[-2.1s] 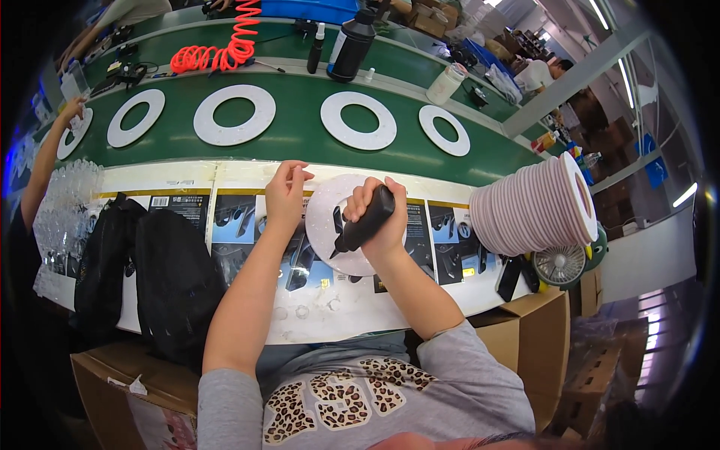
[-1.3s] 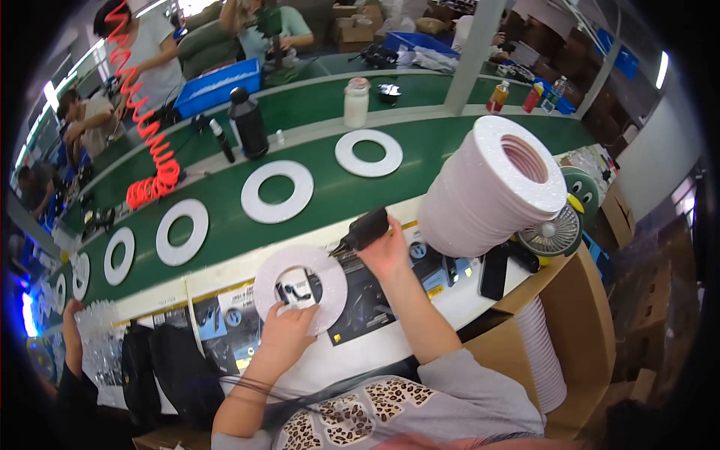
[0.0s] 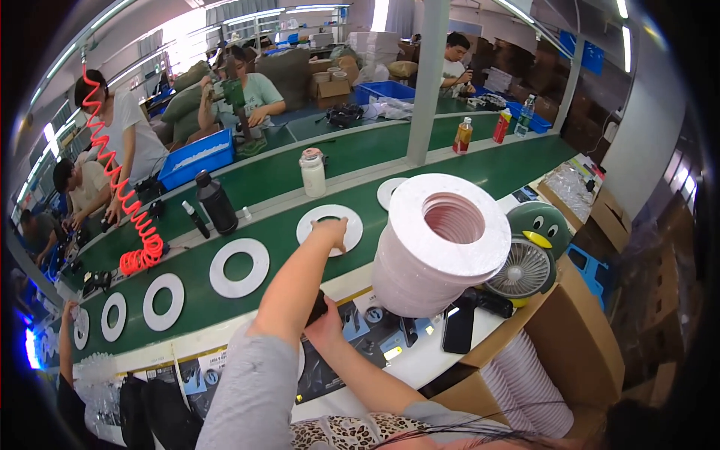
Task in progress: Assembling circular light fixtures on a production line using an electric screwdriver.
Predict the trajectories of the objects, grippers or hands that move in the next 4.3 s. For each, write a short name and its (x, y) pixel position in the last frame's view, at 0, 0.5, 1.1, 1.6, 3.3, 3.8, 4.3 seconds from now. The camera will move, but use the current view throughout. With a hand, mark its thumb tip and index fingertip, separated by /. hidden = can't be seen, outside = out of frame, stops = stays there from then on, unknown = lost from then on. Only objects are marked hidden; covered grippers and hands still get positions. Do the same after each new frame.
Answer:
black glue bottle with nozzle: (316, 307) (310, 301) (303, 323) (293, 330) (301, 317) (299, 316) (308, 314)
flat white ring: (330, 231) (312, 237) stops
left hand: (341, 254)/(344, 220) (219, 302)/(218, 289) (277, 387)/(268, 366) (271, 383)/(262, 362) unknown
right hand: (324, 295)/(311, 291) (313, 291)/(312, 284) (292, 318)/(302, 305) (281, 328)/(281, 310) (287, 317)/(289, 302) (287, 316)/(289, 301) (293, 311)/(297, 294)

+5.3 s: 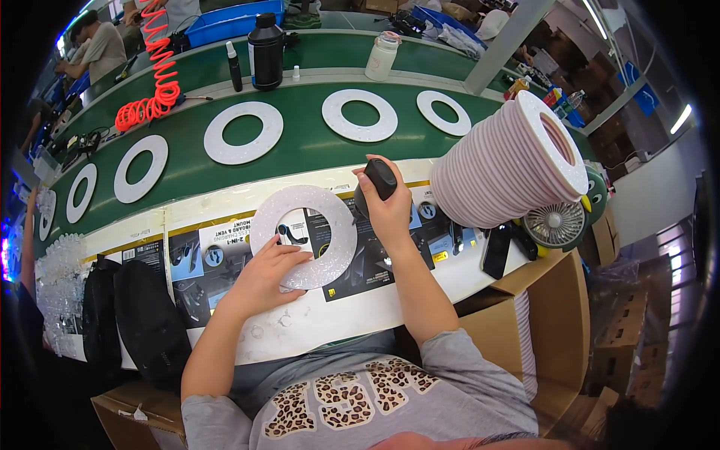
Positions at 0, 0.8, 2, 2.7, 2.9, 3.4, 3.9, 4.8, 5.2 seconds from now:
left hand: (302, 292)/(310, 258) (298, 294)/(308, 261) (298, 290)/(303, 255) (294, 288)/(302, 257) (286, 285)/(296, 262) (297, 292)/(303, 259) stops

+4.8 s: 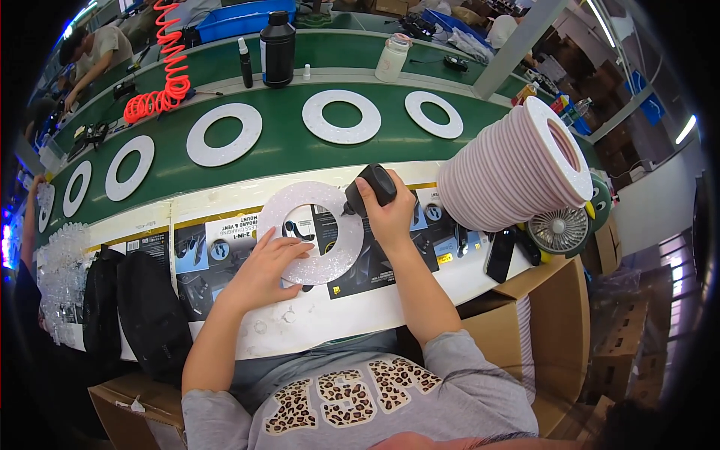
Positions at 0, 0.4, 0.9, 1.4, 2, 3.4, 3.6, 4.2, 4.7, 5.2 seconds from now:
black glue bottle with nozzle: (370, 190) (370, 190) (381, 185) (381, 186) (381, 187) (392, 182) (390, 181) (386, 181) (387, 181) (392, 181)
left hand: (298, 288)/(310, 251) (302, 291)/(310, 253) (282, 273)/(297, 245) (291, 280)/(301, 245) (292, 278)/(300, 246) (293, 282)/(305, 251) (294, 287)/(309, 261) unknown

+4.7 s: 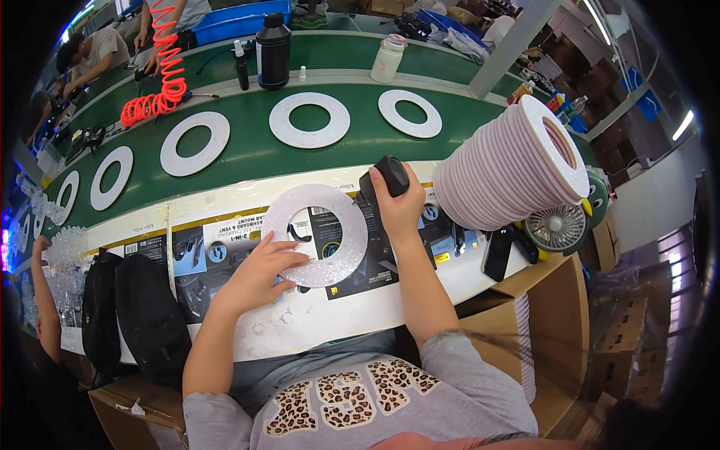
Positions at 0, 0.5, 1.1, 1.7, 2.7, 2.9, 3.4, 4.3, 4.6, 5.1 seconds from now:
black glue bottle with nozzle: (384, 181) (389, 181) (382, 179) (381, 179) (368, 185) (369, 185) (376, 185) (376, 183) (380, 182) (384, 172)
flat white ring: (315, 234) (314, 234) hidden hidden hidden hidden hidden (314, 233) (314, 233) (283, 207)
right hand: (373, 171)/(385, 168) (383, 168)/(393, 170) (378, 167)/(384, 169) (379, 166)/(383, 171) (364, 174)/(370, 175) (364, 174)/(371, 175) (370, 174)/(377, 173) (371, 170)/(376, 175) (379, 165)/(380, 171) (404, 155)/(393, 176)

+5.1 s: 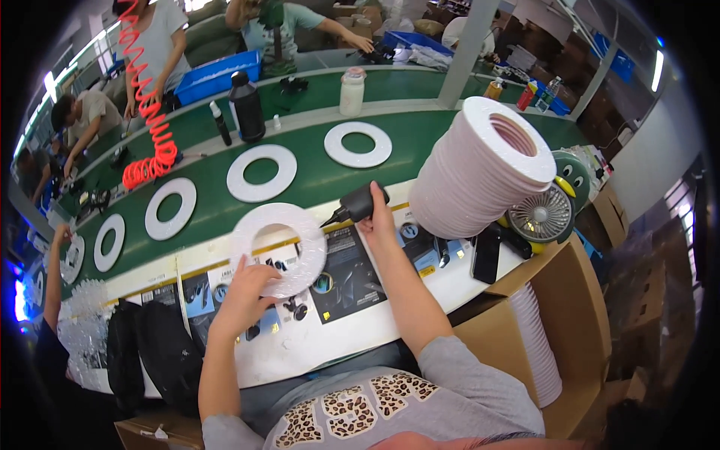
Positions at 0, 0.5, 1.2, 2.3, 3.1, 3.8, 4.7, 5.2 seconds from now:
black glue bottle with nozzle: (360, 204) (332, 218) (329, 217) (383, 196) (372, 210) (370, 203) (341, 246) (325, 261)
flat white ring: (278, 249) (356, 109) hidden (410, 135) stops
small stack of white rings: (509, 139) (509, 139) (513, 144) (238, 221) (306, 282) (315, 274) (293, 281) (291, 282)
left hand: (276, 303)/(279, 280) (369, 139)/(378, 115) (522, 177)/(527, 135) (248, 278)/(257, 232) (284, 265)/(275, 238) (291, 275)/(286, 239) (267, 274)/(260, 244) (264, 273)/(257, 245)
right hand: (376, 184)/(369, 206) (349, 198)/(341, 218) (344, 199)/(336, 216) (405, 182)/(390, 195) (381, 188)/(378, 187) (387, 179)/(377, 195) (341, 232)/(340, 227) (316, 257)/(320, 249)

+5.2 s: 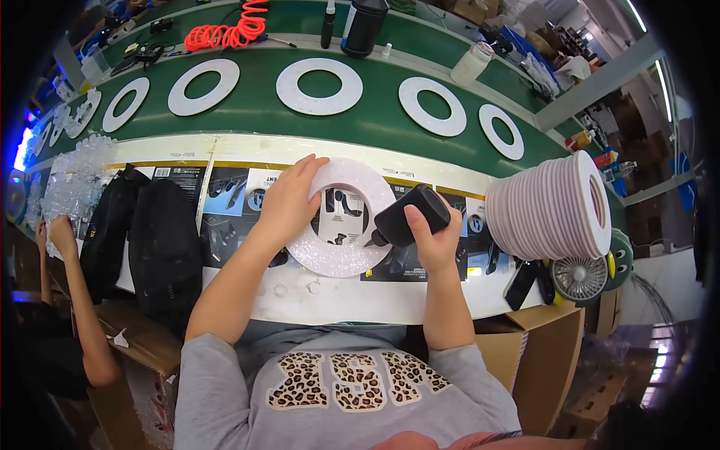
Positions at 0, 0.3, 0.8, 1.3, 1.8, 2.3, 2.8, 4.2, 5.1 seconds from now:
black glue bottle with nozzle: (409, 217) (408, 215) (422, 213) (429, 199) (429, 198) (444, 200) (441, 199) (417, 213) (426, 203)
small stack of white rings: (341, 217) (341, 216) (341, 216) (341, 216) (342, 216) (341, 216) (341, 217) (340, 217) (339, 236)
right hand: (404, 209)/(407, 201) (403, 206)/(405, 198) (420, 201)/(418, 197) (429, 186)/(428, 186) (432, 183)/(429, 184) (445, 184)/(444, 184) (440, 184)/(439, 185) (411, 201)/(410, 201) (425, 190)/(424, 191)

